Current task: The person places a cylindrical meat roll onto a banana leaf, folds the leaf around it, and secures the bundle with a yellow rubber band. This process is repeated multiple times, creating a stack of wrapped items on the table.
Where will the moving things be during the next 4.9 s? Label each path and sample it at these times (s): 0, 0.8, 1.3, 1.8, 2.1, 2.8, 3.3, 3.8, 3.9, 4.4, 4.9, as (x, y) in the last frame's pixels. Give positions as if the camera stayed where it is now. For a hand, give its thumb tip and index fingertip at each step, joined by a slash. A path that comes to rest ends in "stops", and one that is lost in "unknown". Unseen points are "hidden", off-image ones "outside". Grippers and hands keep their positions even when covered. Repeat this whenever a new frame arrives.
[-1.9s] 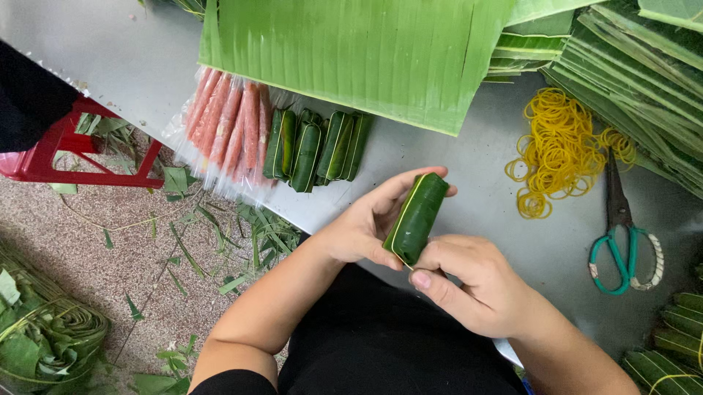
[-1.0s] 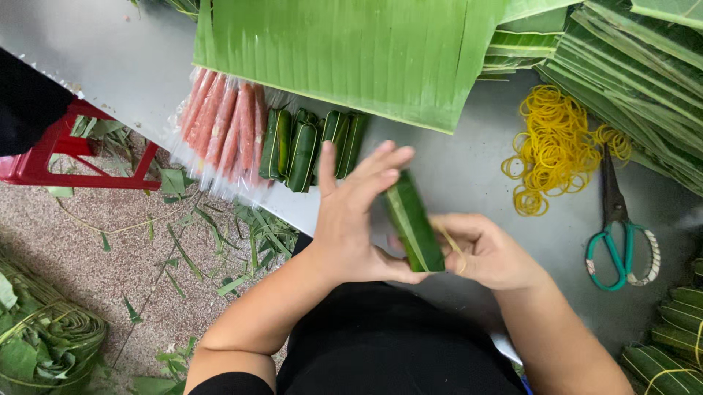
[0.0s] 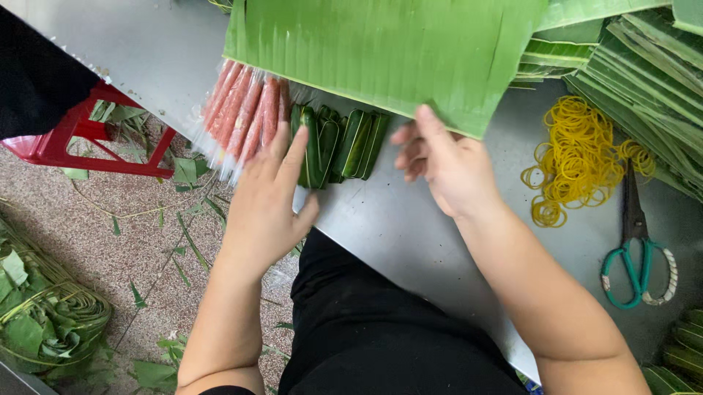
green banana leaf sheet: (384, 53) (570, 89) (459, 112) (603, 99) (432, 138) (452, 153) (478, 173) stops
torn banana leaf wrapper: hidden hidden hidden (202, 106) (231, 122) (296, 158) (379, 172) (372, 157) (369, 158) (315, 129) (324, 116)
large ribbed banana leaf: hidden (454, 16) (454, 16) (454, 16) (454, 16) (454, 16) (454, 16) (454, 16) (454, 16) (417, 8) (421, 0)
left hand: (313, 201)/(297, 124) (194, 183)/(223, 164) (337, 160)/(349, 143) (201, 126)/(223, 100) (380, 168)/(393, 164) (307, 177)/(310, 115) (337, 150)/(366, 132) (388, 173)/(399, 140) (385, 172)/(399, 142) (347, 153)/(363, 113) (284, 101)/(350, 75)
right hand: (428, 116)/(412, 122) (555, 148)/(543, 145) (449, 206)/(453, 197) (590, 241)/(569, 239) (414, 252)/(412, 215) outside (464, 237)/(458, 246) (309, 349)/(258, 328) (301, 342)/(248, 321) (437, 53)/outside outside/(511, 5)

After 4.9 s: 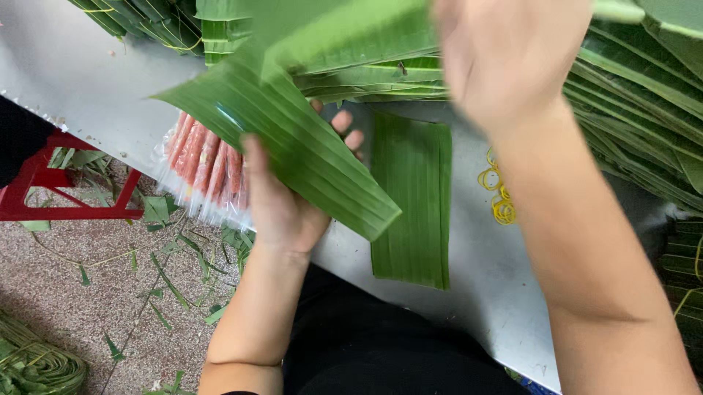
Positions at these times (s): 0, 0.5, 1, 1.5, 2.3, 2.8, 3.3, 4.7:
torn banana leaf wrapper: (288, 143) (256, 184) (248, 231) (411, 241) (406, 240) (363, 213) (374, 263) (411, 182)
large ribbed banana leaf: (362, 33) (420, 69) (432, 45) stops
left hand: (247, 133)/(308, 103) (185, 158)/(194, 136) (238, 221)/(227, 197) (393, 227)/(410, 214) (363, 190)/(384, 184) (340, 191)/(351, 178) (378, 234)/(383, 227) (283, 209)/(283, 200)
right hand: (446, 22)/(442, 30) (440, 97)/(418, 79) (390, 170)/(395, 91) (439, 179)/(444, 158) (474, 190)/(475, 184) (603, 208)/(577, 186) (374, 248)/(406, 227) (401, 254)/(392, 217)

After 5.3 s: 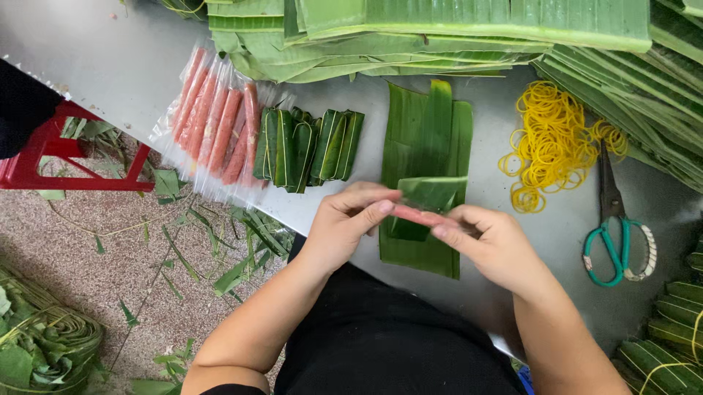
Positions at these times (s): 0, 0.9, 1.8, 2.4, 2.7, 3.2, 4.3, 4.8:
torn banana leaf wrapper: (428, 176) (426, 168) (423, 164) (428, 204) (426, 206) (421, 188) (429, 116) (415, 183)
left hand: (386, 205)/(396, 195) (411, 217)/(409, 200) (402, 260)/(406, 249) (409, 203)/(410, 192) (417, 229)/(414, 209) (412, 203)/(408, 187) (409, 137)/(422, 96) (421, 202)/(428, 162)
right hand: (441, 230)/(440, 231) (435, 214)/(432, 196) (435, 197)/(428, 175) (434, 214)/(448, 195) (428, 235)/(426, 208) (430, 214)/(425, 189) (435, 138)/(437, 107) (437, 182)/(432, 148)

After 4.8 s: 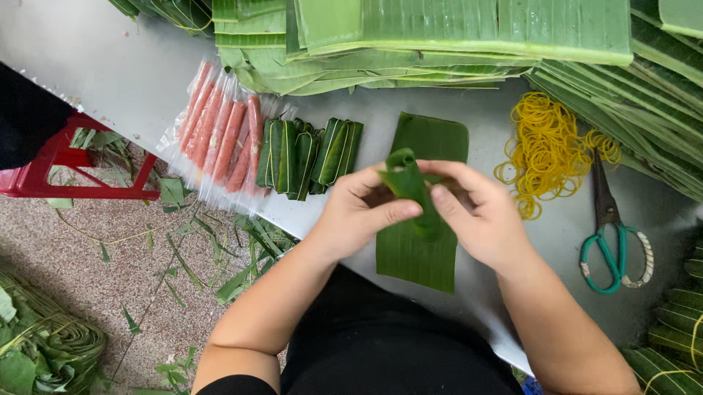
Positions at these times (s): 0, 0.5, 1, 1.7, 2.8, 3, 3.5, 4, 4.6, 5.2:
torn banana leaf wrapper: (411, 192) (409, 212) (413, 210) (421, 238) (430, 243) (421, 236) (400, 231) (388, 212) (398, 242) (413, 240)
yellow rubber band: hidden hidden hidden hidden hidden hidden (399, 230) (391, 236) (424, 212) (432, 246)
left hand: (416, 210)/(423, 172) (416, 224)/(421, 177) (418, 259)/(417, 182) (409, 258)/(441, 230) (430, 274)/(428, 208) (426, 277)/(413, 196) (387, 285)/(416, 191) (385, 254)/(383, 168) (418, 263)/(374, 208) (415, 283)/(417, 189)
right hand: (432, 191)/(427, 158) (413, 252)/(417, 197) (421, 256)/(424, 192) (400, 271)/(404, 244) (462, 208)/(440, 197) (498, 156)/(508, 154) (440, 219)/(434, 219) (406, 275)/(416, 273) (448, 216)/(421, 176) (435, 244)/(414, 202)

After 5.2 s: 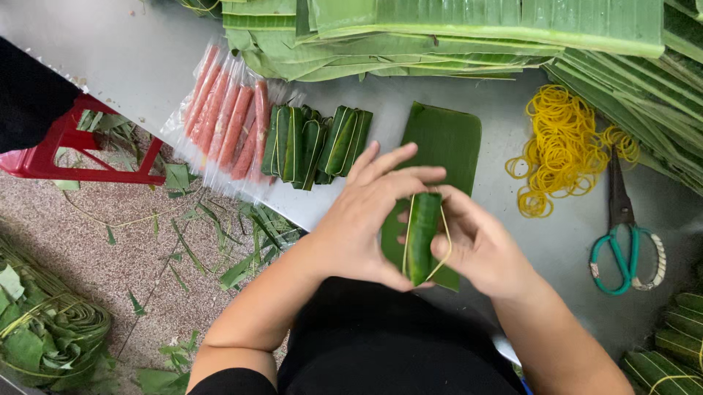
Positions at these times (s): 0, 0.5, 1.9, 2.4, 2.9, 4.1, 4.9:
torn banana leaf wrapper: (422, 237) (318, 164) (322, 152) stops
large ribbed banana leaf: (485, 22) (485, 22) (628, 23) (522, 35) stops
yellow rubber band: (442, 244) (322, 164) (327, 152) stops
long banana leaf piece: hidden hidden (65, 136) (414, 136) (334, 118) (435, 256) (432, 189)
left hand: (422, 280)/(428, 185) (326, 212)/(328, 139) outside (388, 191)/(409, 195) (352, 177)/(370, 170) (429, 267)/(425, 254) (267, 140)/(248, 116)
right hand: (444, 242)/(423, 198) (472, 133)/(472, 120) (576, 54)/(541, 81) (449, 176)/(415, 168) (558, 192)/(531, 184) (458, 249)/(467, 227) (410, 265)/(410, 225)

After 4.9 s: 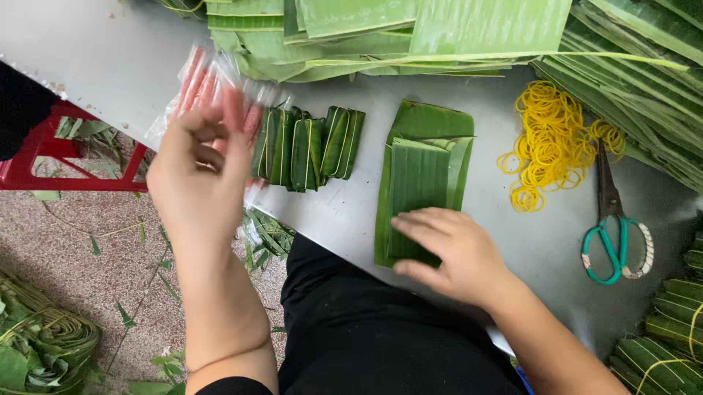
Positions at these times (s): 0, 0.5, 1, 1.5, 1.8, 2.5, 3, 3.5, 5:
long banana leaf piece: (422, 187) (427, 191) (427, 188) (431, 186) (430, 192) (424, 161) (417, 201) (414, 211) (416, 215)
pink meat roll in plastic: (232, 112) (414, 221) (415, 221) (430, 219) hidden hidden hidden hidden hidden
left hand: (252, 143)/(231, 120) (375, 204)/(404, 212) (399, 228)/(392, 219) (417, 228)/(418, 210) (406, 244)/(413, 219) (403, 192)/(413, 171) (391, 271)/(401, 259) (390, 273)/(396, 264) (412, 218)/(410, 203)
right hand: (402, 264)/(401, 224) (457, 231)/(447, 243) (434, 230)/(445, 226) (440, 236)/(437, 219) (436, 240)/(436, 218) (439, 196)/(432, 178) (428, 230)/(422, 206) (431, 301)/(419, 216) (425, 226)/(425, 210)

